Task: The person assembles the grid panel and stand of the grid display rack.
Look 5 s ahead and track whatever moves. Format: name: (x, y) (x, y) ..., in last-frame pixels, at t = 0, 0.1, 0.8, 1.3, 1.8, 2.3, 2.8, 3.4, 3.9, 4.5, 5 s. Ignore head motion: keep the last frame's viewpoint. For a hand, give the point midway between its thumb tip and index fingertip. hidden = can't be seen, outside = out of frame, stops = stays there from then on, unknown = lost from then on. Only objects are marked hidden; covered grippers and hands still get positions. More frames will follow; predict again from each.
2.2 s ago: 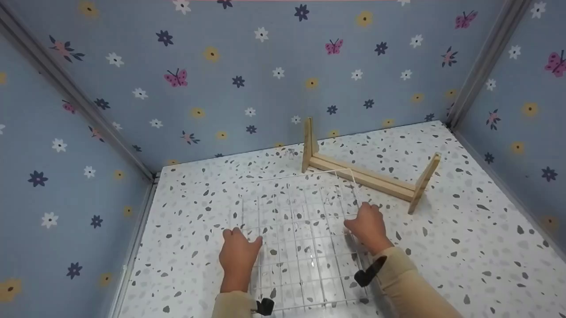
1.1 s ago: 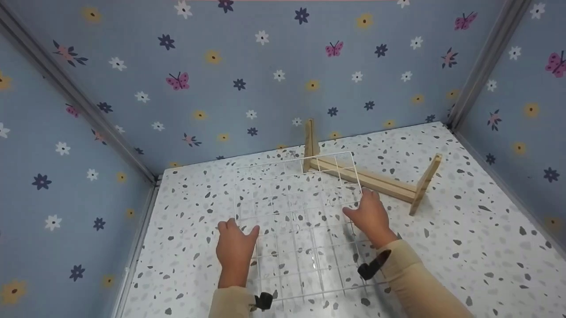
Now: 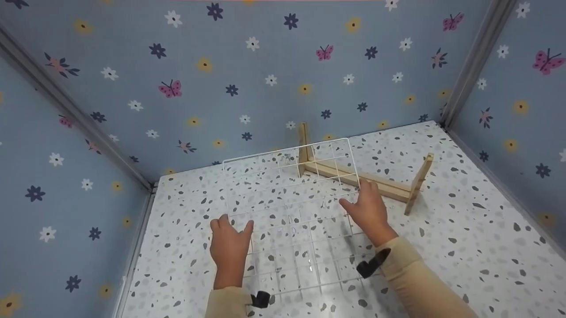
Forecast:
white wire grid panel: (294, 211) (294, 211) (293, 208) (293, 204) (291, 201) (289, 197) stops
left hand: (233, 214) (232, 214) (231, 213) (229, 208) (227, 205) stops
right hand: (344, 185) (344, 185) (344, 180) (345, 176) (343, 173) (344, 170) (343, 168) (343, 168) (345, 169) (343, 170) (342, 173)

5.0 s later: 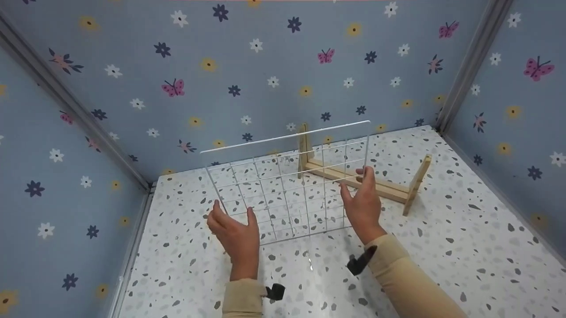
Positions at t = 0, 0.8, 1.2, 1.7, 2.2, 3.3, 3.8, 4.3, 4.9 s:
white wire grid panel: (290, 192) (289, 191) (289, 191) (289, 192) (289, 192) (273, 189) (267, 189) stops
left hand: (228, 200) (284, 197) (289, 191) (290, 189) (290, 189) (277, 188) (271, 188) stops
right hand: (343, 172) (343, 172) (343, 171) (344, 172) (344, 171) (365, 162) (394, 150) (421, 151) (416, 160)

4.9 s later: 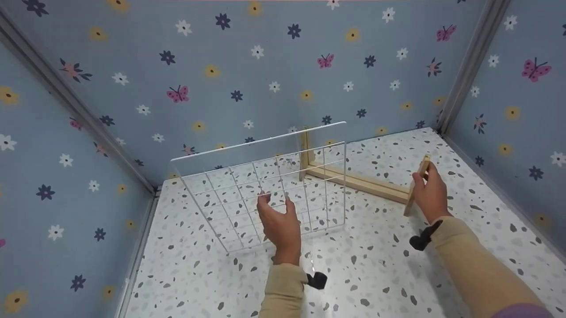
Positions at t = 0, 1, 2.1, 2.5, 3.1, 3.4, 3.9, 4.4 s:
white wire grid panel: (268, 192) (269, 191) (267, 187) (263, 183) (257, 172) (256, 166) (256, 156) (256, 146)
wooden rack stand: (358, 183) (339, 184) (318, 195) (312, 199) (304, 204) (303, 206) stops
left hand: (272, 191) (273, 190) (269, 187) (267, 183) (261, 173) (260, 167) (258, 159) (258, 148)
right hand: (416, 161) (390, 162) (368, 166) (361, 172) (354, 173) (352, 175) (350, 175) (348, 176)

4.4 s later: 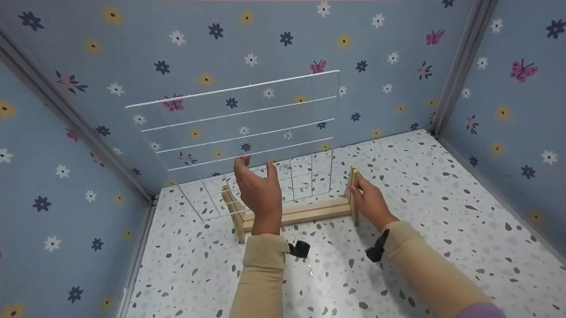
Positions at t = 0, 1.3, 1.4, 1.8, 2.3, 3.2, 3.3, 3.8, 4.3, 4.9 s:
white wire grid panel: (250, 153) (258, 131) (259, 130) (264, 128) (271, 126) (268, 126) (269, 126) (272, 126) stops
left hand: (252, 154) (256, 133) (258, 132) (262, 130) (269, 127) (271, 128) stops

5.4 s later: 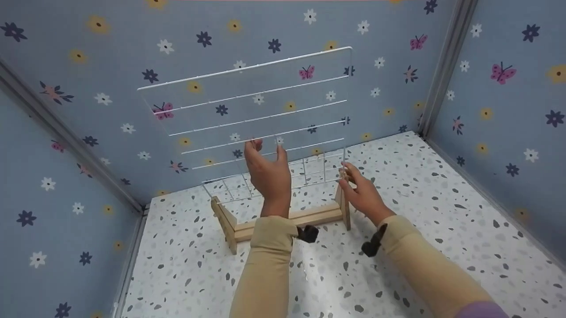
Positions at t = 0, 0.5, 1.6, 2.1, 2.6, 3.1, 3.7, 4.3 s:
left hand: (263, 139) (264, 138) (264, 143) (265, 145) (264, 145) (254, 149) (189, 182) (203, 189)

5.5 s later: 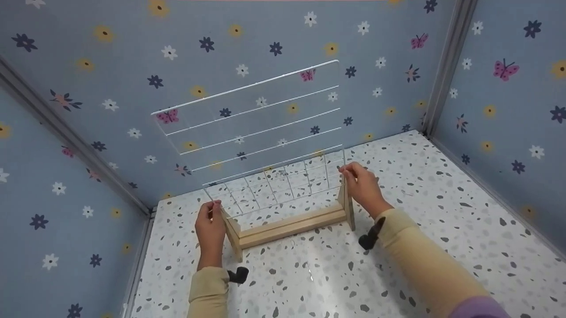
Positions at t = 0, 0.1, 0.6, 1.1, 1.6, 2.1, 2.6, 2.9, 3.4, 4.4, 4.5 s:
white wire grid panel: (262, 148) (262, 148) (262, 148) (262, 148) (262, 148) (263, 148) (265, 151) (268, 155) (266, 157) (272, 169) (272, 169)

